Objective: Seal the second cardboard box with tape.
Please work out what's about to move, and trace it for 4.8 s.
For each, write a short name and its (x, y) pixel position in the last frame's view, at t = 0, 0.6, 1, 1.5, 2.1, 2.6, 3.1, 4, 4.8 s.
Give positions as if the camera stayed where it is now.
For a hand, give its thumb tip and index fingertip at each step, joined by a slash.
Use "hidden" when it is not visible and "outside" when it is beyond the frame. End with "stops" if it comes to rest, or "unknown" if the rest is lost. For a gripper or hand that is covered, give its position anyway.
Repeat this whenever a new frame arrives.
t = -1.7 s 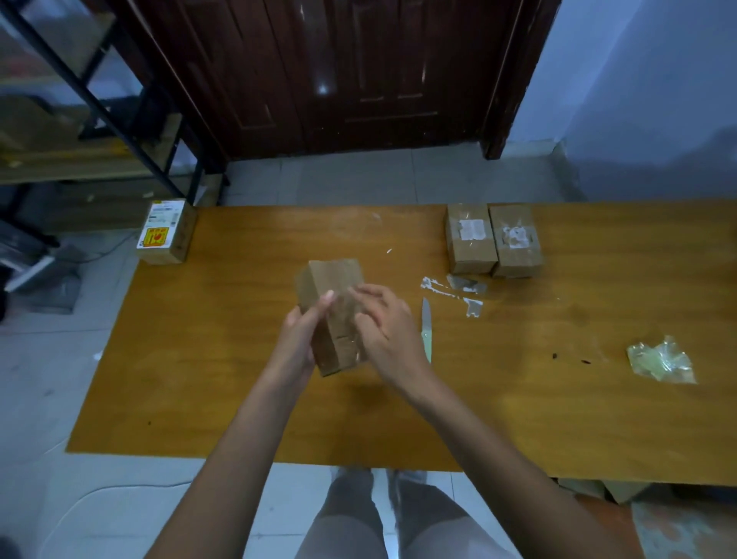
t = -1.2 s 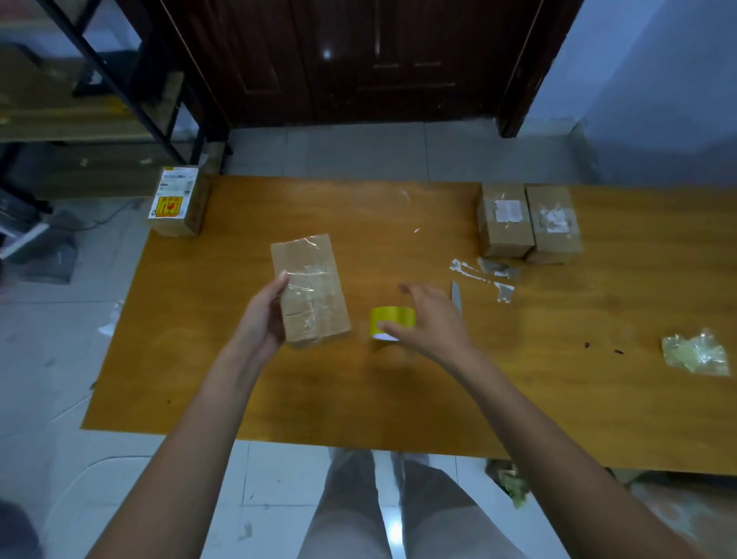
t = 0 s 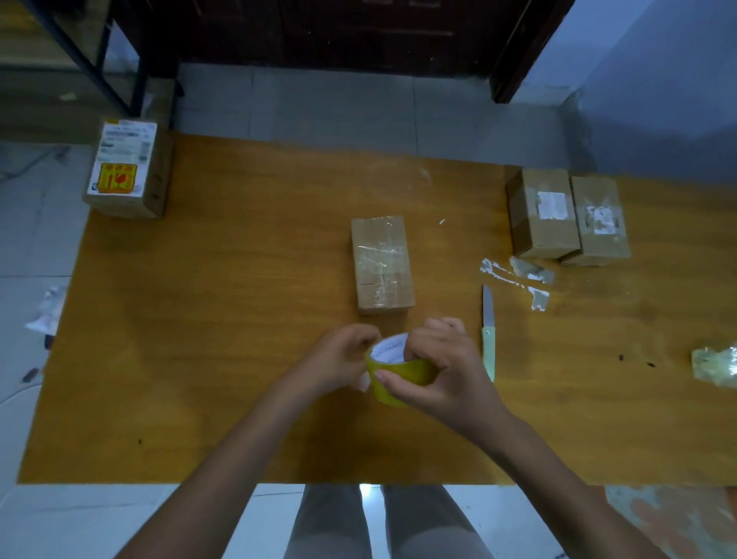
cardboard box with shipping label and yellow fragile sticker: (382, 264) (382, 264) (382, 264) (382, 264) (379, 254) (361, 234) (379, 220) (445, 219) (436, 231)
yellow roll of packing tape: (401, 369) (453, 283) (448, 277) (446, 282) (447, 276) (481, 288) (486, 278) (466, 289) (570, 289)
left hand: (375, 368)/(381, 358) (357, 288)/(351, 276) (363, 277)/(349, 263) (308, 262)/(312, 257) (417, 302)/(369, 268) (401, 288)/(337, 251) (400, 327)/(335, 236) (449, 288)/(464, 230) (471, 272)/(439, 264)
right hand: (378, 369)/(412, 372) (455, 264)/(480, 285) (447, 262)/(468, 279) (450, 259)/(469, 280) (433, 294)/(469, 277) (513, 297)/(509, 268) (535, 294)/(523, 248) (515, 301)/(497, 249) (506, 277)/(513, 273)

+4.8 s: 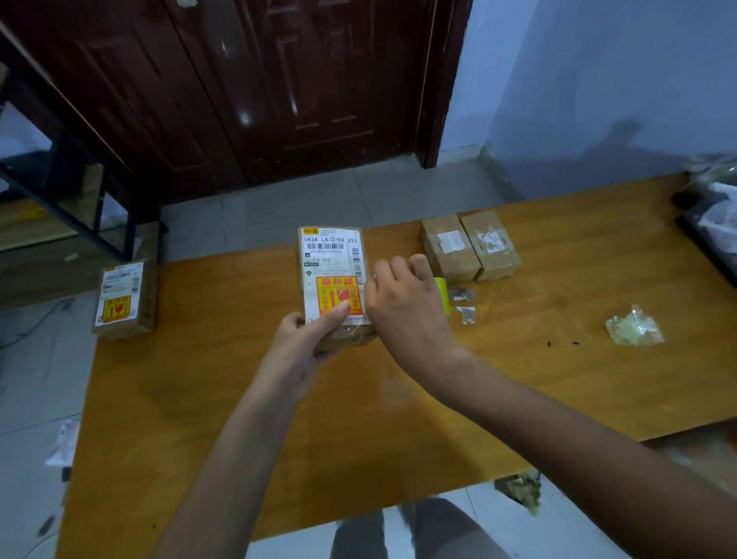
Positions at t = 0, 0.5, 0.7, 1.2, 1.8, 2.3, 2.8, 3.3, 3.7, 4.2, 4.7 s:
cardboard box with shipping label and yellow fragile sticker: (334, 284) (325, 278) (323, 273) (360, 254) (364, 271) (352, 281) (343, 260) (337, 264) (322, 361) (323, 367) (327, 365)
yellow roll of packing tape: (435, 297) (403, 288) (422, 293) (433, 301) (447, 310) (410, 288) (450, 282) (415, 295) (388, 362) (389, 367) (397, 369)
left hand: (348, 303)/(342, 305) (318, 301)/(329, 295) (318, 292)/(335, 282) (343, 281)/(372, 270) (392, 335)/(352, 305) (368, 325)/(337, 313) (342, 303)/(339, 291) (333, 323)/(348, 294) (315, 375)/(325, 377) (303, 367)/(283, 380) (326, 339)/(317, 337)
right hand: (382, 301)/(382, 297) (443, 288)/(430, 265) (460, 288)/(435, 272) (424, 293)/(410, 293) (390, 310)/(388, 304) (455, 292)/(443, 266) (500, 284)/(475, 257) (453, 303)/(434, 274) (416, 369)/(396, 348) (417, 374)/(392, 352) (427, 369)/(386, 343)

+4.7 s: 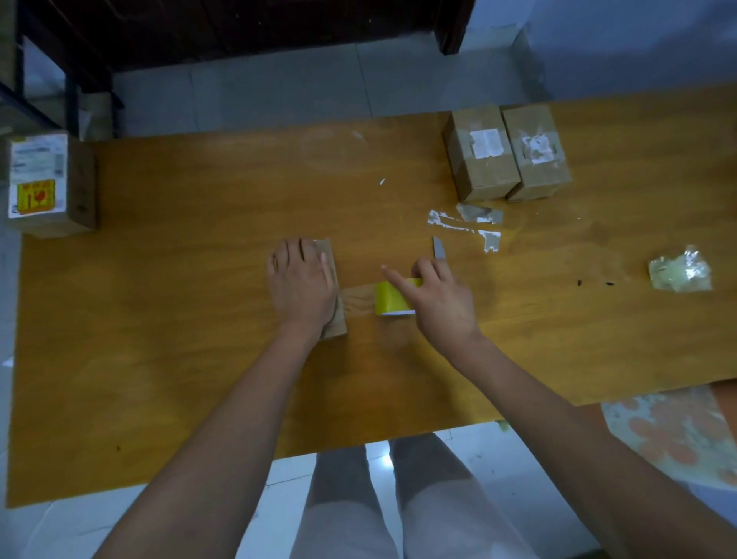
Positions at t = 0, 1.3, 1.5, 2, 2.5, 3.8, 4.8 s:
cardboard box with shipping label and yellow fragile sticker: (318, 288) (306, 294) (302, 295) (297, 298) (287, 300) (250, 312) (227, 317)
knife with pale green handle: (439, 250) (444, 282) (452, 282) (395, 313) (327, 340) (295, 348) (302, 350)
left hand: (318, 257)/(306, 253) (301, 260)/(285, 246) (299, 272)/(282, 251) (295, 275)/(279, 256) (286, 277)/(269, 258) (244, 289)/(228, 269) (223, 292)/(205, 273)
right hand: (439, 303)/(392, 268) (446, 315)/(469, 298) (449, 309)/(469, 299) (379, 347)/(385, 343) (327, 362)/(336, 359) (296, 365)/(309, 359) (299, 369)/(313, 368)

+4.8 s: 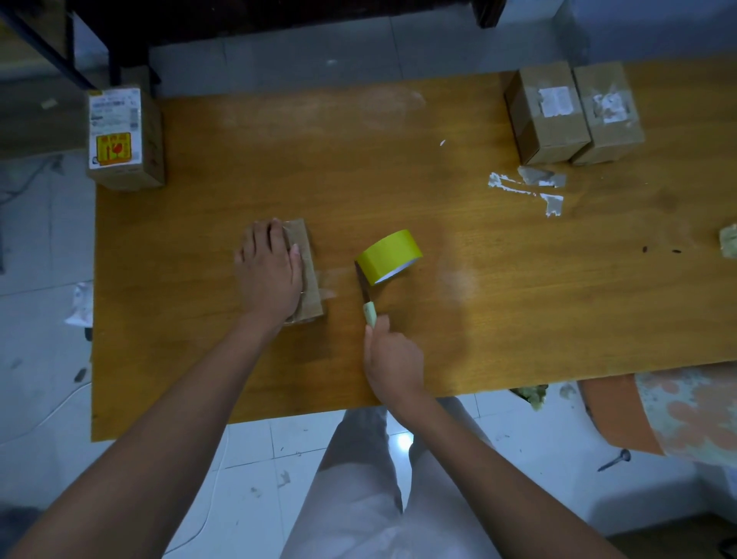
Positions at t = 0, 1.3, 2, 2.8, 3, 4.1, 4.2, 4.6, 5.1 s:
cardboard box with shipping label and yellow fragile sticker: (293, 272) (289, 273) (274, 277) (278, 278) (278, 275) (331, 264) (334, 264) (333, 265) (329, 266)
yellow roll of packing tape: (389, 256) (389, 256) (389, 256) (328, 274) (347, 270) (443, 255) (446, 255) (465, 259) (478, 259)
knife with pale green handle: (368, 304) (332, 306) (380, 354) (482, 297) stops
left hand: (291, 247)/(272, 228) (287, 243)/(271, 226) (264, 249)/(248, 234) (270, 249)/(252, 234) (276, 245)/(258, 228) (332, 235)/(324, 210) (330, 229)/(323, 200) (347, 236)/(333, 212) (340, 238)/(325, 214)
right hand: (365, 323)/(375, 325) (329, 361)/(343, 350) (394, 379)/(410, 386) (344, 297)/(328, 244) (384, 280)/(370, 255) (466, 264)/(458, 237) (466, 267)/(460, 235) (494, 268)/(478, 239) (507, 275)/(495, 224)

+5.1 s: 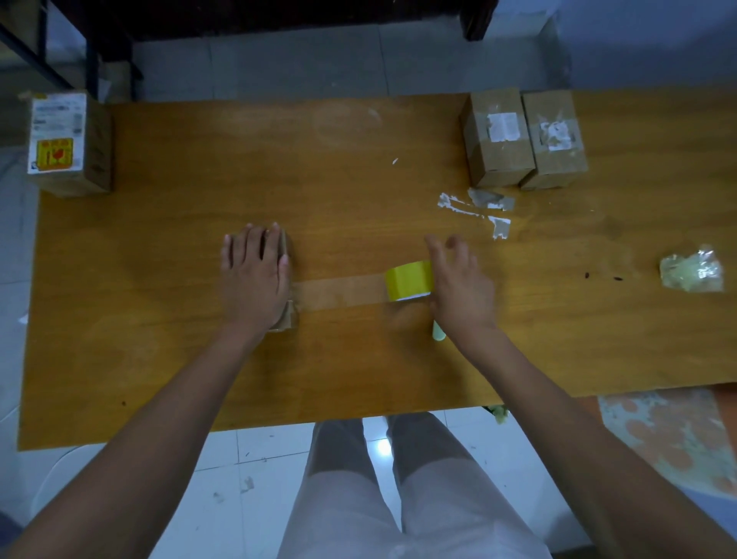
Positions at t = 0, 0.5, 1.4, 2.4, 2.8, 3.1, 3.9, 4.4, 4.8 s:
cardboard box with shipping label and yellow fragile sticker: (268, 281) (267, 280) (266, 281) (249, 289) (262, 271) (298, 235) (410, 200) (430, 147) (429, 157)
yellow roll of packing tape: (411, 281) (380, 288) stops
knife with pale green handle: (439, 328) (464, 281) (314, 323) (365, 274) (446, 270) (447, 280) stops
left hand: (280, 254)/(268, 228) (281, 252)/(272, 229) (282, 255)/(271, 230) (264, 267)/(241, 234) (263, 238)/(243, 202) (294, 192)/(269, 149) (411, 143)/(375, 89) (440, 121)/(376, 136) (404, 147)/(416, 151)
right hand: (447, 297)/(435, 246) (458, 296)/(468, 302) (309, 345)/(322, 350) (354, 303)/(365, 306) (450, 284)/(461, 269) (327, 244)/(357, 222) (443, 179)/(420, 233) (430, 166)/(439, 160) (474, 142)/(444, 188)

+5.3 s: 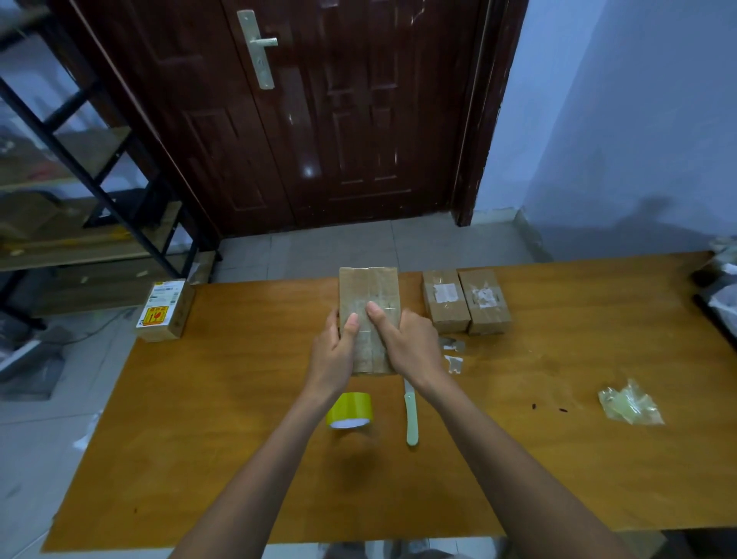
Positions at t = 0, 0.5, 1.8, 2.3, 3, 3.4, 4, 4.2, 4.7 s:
cardboard box with shipping label and yellow fragile sticker: (370, 318) (354, 315) (349, 294) (187, 342) (61, 365) (134, 296) (183, 298) (182, 300) (168, 300)
left hand: (356, 316)/(359, 306) (355, 316)/(321, 306) (323, 296)/(326, 301) (180, 334)/(200, 335) (79, 349)/(108, 346) (123, 296)/(135, 301) (140, 316)/(144, 319) (144, 320)/(149, 321) (130, 281)/(133, 280)
right hand: (370, 302)/(387, 339) (381, 301)/(398, 295) (360, 286)/(367, 283) (217, 321)/(238, 316) (104, 351)/(141, 337) (165, 292)/(188, 291) (202, 300)/(220, 303) (202, 300)/(217, 304) (209, 275)/(234, 277)

